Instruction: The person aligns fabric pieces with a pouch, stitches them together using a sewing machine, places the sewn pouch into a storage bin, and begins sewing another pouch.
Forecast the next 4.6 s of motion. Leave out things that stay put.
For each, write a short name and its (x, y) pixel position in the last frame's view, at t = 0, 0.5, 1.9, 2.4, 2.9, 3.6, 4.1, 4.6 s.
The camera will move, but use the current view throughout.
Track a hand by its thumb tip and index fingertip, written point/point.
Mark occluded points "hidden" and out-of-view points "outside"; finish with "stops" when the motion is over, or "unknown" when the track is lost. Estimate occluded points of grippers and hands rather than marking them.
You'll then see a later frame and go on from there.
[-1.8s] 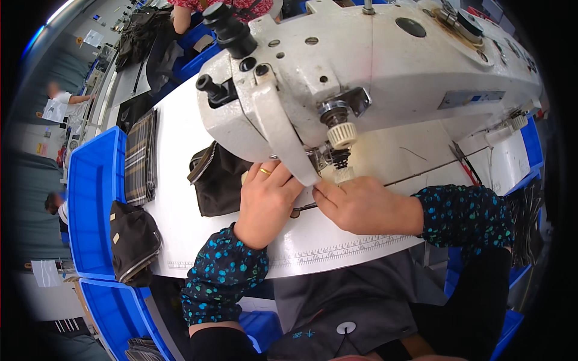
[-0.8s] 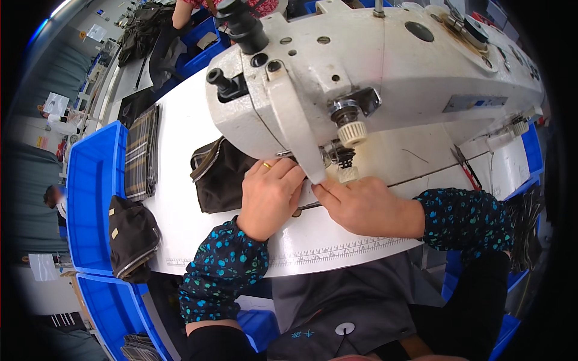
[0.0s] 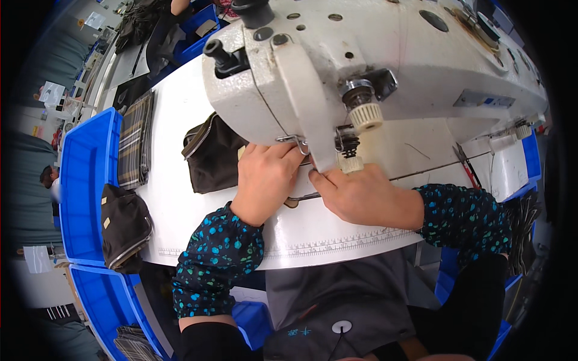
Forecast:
dark brown zippered pouch: (224, 157) (225, 156) (283, 224) (285, 233) (292, 232) (291, 226) (279, 215) (272, 216)
left hand: (294, 158)/(303, 149) (291, 161)/(303, 147) (290, 172)/(299, 153) (307, 181)/(307, 169) (310, 173)/(307, 164) (300, 197)/(306, 174) (247, 157)/(226, 143) (236, 187)/(224, 151)
right hand: (330, 192)/(321, 177) (331, 192)/(324, 180) (325, 221)/(316, 204) (331, 227)/(322, 208) (331, 217)/(324, 201) (334, 239)/(326, 221) (332, 214)/(322, 203) (330, 216)/(322, 202)

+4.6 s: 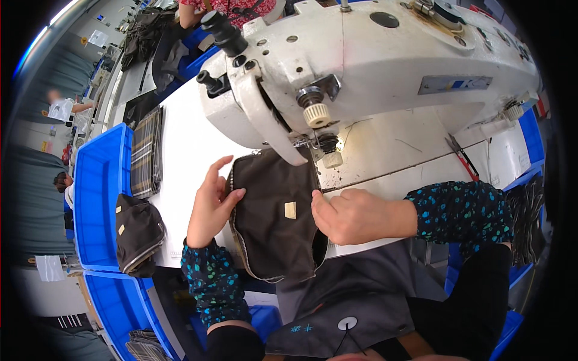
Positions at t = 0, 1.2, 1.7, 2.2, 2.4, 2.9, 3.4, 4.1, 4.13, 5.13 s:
dark brown zippered pouch: (275, 217) (283, 214) (284, 187) (272, 179) (273, 183) (270, 187) (263, 174) stops
left hand: (242, 192)/(230, 159) (312, 210)/(317, 185) (318, 185)/(315, 160) (308, 221)/(318, 196) (304, 218)/(314, 200) (303, 217)/(311, 205) (298, 181)/(303, 174) (293, 208)/(296, 186) (291, 209)/(297, 187) (296, 212)/(310, 199)
right hand: (330, 214)/(322, 202) (342, 256)/(339, 240) (346, 228)/(343, 215) (341, 226)/(340, 217) (337, 232)/(339, 219) (333, 240)/(331, 222) (325, 209)/(326, 196) (325, 204)/(314, 198) (325, 205)/(315, 200) (332, 213)/(334, 206)

